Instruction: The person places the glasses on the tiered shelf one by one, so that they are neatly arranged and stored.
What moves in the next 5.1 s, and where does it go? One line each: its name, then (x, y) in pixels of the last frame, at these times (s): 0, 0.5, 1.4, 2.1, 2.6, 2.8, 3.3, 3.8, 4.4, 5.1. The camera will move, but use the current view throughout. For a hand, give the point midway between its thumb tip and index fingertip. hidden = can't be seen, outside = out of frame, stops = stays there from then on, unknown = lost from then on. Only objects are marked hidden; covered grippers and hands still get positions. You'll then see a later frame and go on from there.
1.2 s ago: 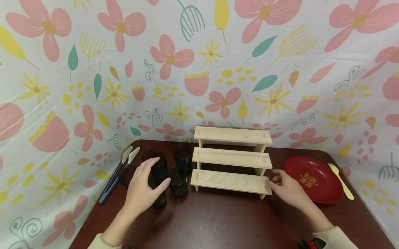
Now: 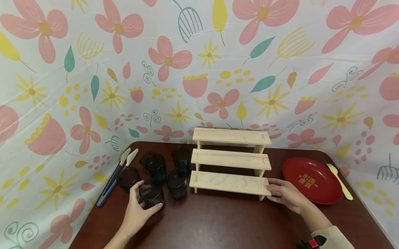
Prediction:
tall blue-gray glass: (152, 194) (152, 195) (149, 191) (177, 152) (228, 127) (243, 123) (254, 123) stops
left hand: (159, 191) (160, 194) (157, 188) (185, 153) (235, 125) (250, 122) (260, 121) (260, 121) (251, 119) (190, 135)

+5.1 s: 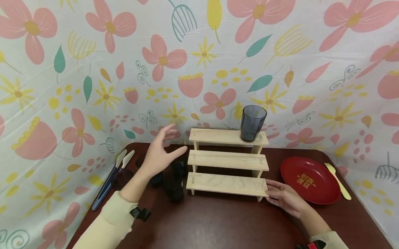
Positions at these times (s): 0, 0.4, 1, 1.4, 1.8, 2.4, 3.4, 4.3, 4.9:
tall blue-gray glass: (123, 181) (123, 181) (123, 181) (126, 186) (126, 185) (127, 185) (140, 156) (195, 125) (211, 122)
left hand: (186, 136) (153, 156) (134, 172) (132, 178) (132, 182) (133, 180) (147, 152) (202, 119) (220, 114)

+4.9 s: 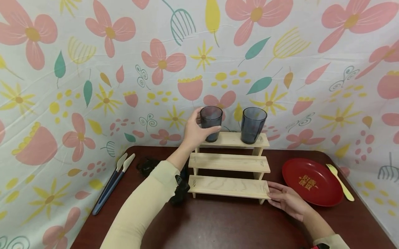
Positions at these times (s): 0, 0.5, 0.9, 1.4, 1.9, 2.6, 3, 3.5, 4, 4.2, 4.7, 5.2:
dark smoky glass with blue base: (153, 175) (153, 175) (153, 175) (153, 175) (153, 175) (153, 175) (153, 175) (153, 174) (153, 174) (153, 174) (151, 166) (156, 152)
left hand: (220, 117) (221, 117) (219, 117) (211, 117) (183, 126) (156, 159) (159, 166) (159, 168) (160, 168) (159, 167) (157, 158) (163, 145)

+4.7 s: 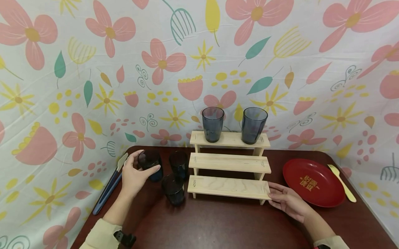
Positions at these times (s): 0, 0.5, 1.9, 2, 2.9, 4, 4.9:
dark smoky glass with blue base: (151, 166) (156, 152) (245, 149) (248, 151) (251, 151) stops
left hand: (157, 158) (163, 145) (254, 141) (257, 141) (260, 143) (189, 166) (181, 189)

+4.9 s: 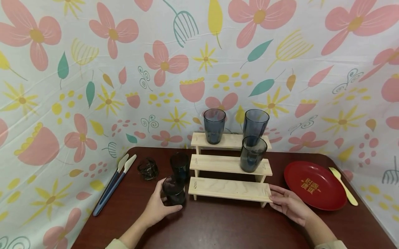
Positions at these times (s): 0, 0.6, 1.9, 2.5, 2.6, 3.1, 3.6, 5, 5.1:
dark smoky glass: (175, 192) (175, 194) (208, 162) (213, 152) stops
left hand: (182, 191) (184, 193) (215, 163) (219, 152) (219, 151) (218, 153) (199, 155) (186, 167) (186, 167)

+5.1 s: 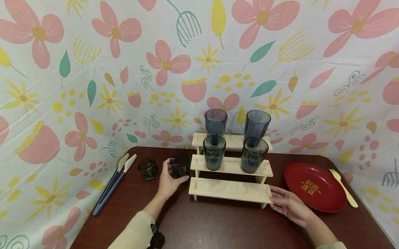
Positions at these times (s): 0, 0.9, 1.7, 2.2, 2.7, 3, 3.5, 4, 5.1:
dark smoky glass: (180, 167) (180, 171) (225, 182) (251, 184) stops
left hand: (187, 167) (188, 172) (231, 182) (257, 183) (259, 183) (256, 182) (231, 186) (183, 170) (154, 166)

